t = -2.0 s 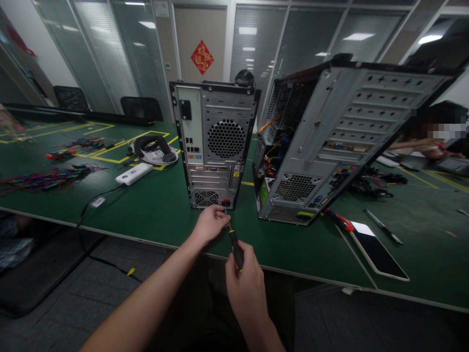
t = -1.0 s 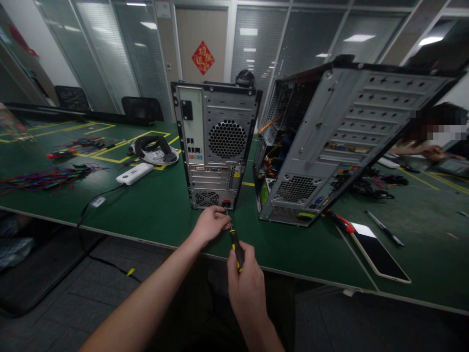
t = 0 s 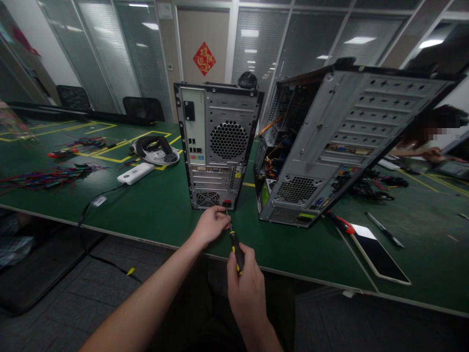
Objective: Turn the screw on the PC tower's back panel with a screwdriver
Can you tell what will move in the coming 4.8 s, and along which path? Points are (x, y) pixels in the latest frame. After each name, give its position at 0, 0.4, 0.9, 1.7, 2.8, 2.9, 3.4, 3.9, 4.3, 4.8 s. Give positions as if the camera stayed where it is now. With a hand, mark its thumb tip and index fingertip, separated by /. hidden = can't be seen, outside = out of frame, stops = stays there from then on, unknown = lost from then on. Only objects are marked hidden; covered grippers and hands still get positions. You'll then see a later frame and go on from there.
right hand: (234, 255)/(235, 245) (235, 255)/(235, 245) (236, 254)/(235, 245) (230, 257)/(233, 247) (236, 258)/(233, 249) (237, 258)/(232, 252) (232, 263)/(228, 250) (230, 264)/(226, 250) (226, 263)/(221, 249) (226, 264)/(222, 250)

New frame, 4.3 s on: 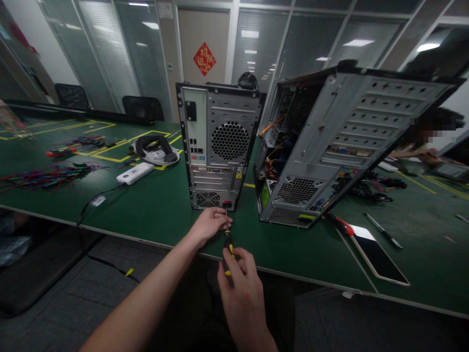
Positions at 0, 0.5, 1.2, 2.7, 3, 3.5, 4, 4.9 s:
black and yellow screwdriver: (228, 242) (228, 242) (231, 243) (235, 200) (239, 205) (248, 237) (244, 240) (241, 241)
left hand: (229, 218)/(227, 212) (229, 219)/(228, 211) (231, 220)/(228, 211) (223, 205)/(228, 210) stops
right hand: (226, 264)/(222, 250) (227, 265)/(222, 251) (230, 264)/(227, 250) (239, 197)/(234, 184) (243, 208)/(239, 196) (254, 253)/(260, 241) (246, 260)/(256, 255) (243, 258)/(250, 256)

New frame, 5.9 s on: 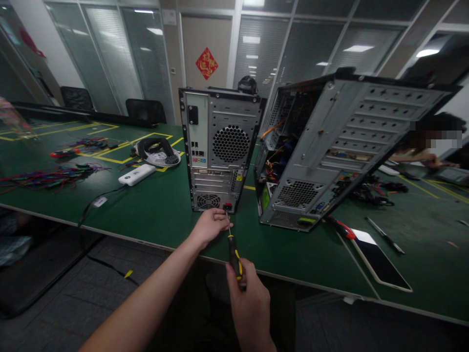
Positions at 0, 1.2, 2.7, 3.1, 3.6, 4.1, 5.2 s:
left hand: (233, 220)/(227, 214) (236, 221)/(228, 217) (236, 226)/(230, 219) (235, 226)/(230, 220) (95, 258)/(114, 268) outside (207, 209)/(200, 215)

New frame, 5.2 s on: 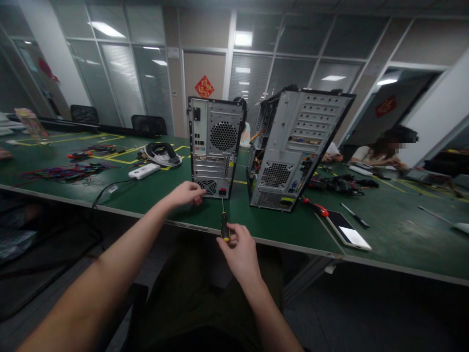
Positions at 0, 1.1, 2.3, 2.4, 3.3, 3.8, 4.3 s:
left hand: (207, 191)/(201, 197) (228, 204)/(226, 205) stops

